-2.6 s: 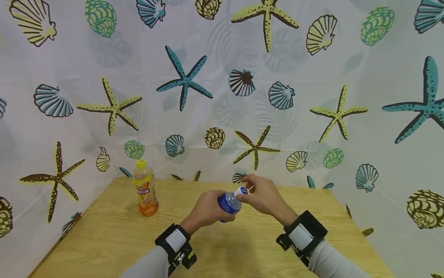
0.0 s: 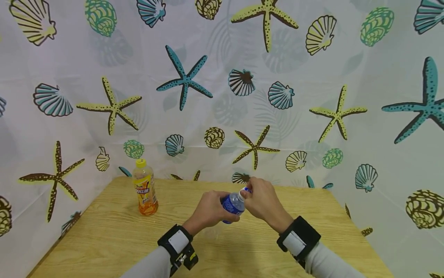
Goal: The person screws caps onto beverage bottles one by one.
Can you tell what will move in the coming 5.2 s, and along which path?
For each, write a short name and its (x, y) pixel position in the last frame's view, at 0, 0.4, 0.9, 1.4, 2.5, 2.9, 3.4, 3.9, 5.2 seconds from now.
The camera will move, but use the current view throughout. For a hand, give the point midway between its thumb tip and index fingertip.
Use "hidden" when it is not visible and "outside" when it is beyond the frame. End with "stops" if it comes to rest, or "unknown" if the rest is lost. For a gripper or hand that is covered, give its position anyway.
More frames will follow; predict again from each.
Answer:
clear water bottle with blue label: (231, 206) (228, 206) (227, 206) (229, 206) (228, 206) (229, 206) (228, 205) (211, 192) (171, 189)
white and blue bottle cap: (245, 191) (241, 192) (242, 193) (243, 192) (242, 193) (243, 193) (242, 192) (221, 173) (170, 168)
left hand: (237, 203) (233, 203) (233, 204) (234, 203) (233, 203) (234, 203) (233, 202) (218, 186) (177, 180)

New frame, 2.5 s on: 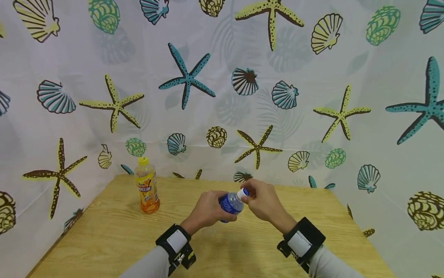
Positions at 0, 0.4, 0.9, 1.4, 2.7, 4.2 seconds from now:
clear water bottle with blue label: (230, 205) (231, 206) (230, 205) (213, 191) (173, 188) (177, 193)
white and blue bottle cap: (244, 193) (245, 193) (244, 192) (223, 173) (172, 166) (174, 167)
left hand: (235, 203) (236, 203) (235, 202) (220, 186) (179, 178) (182, 172)

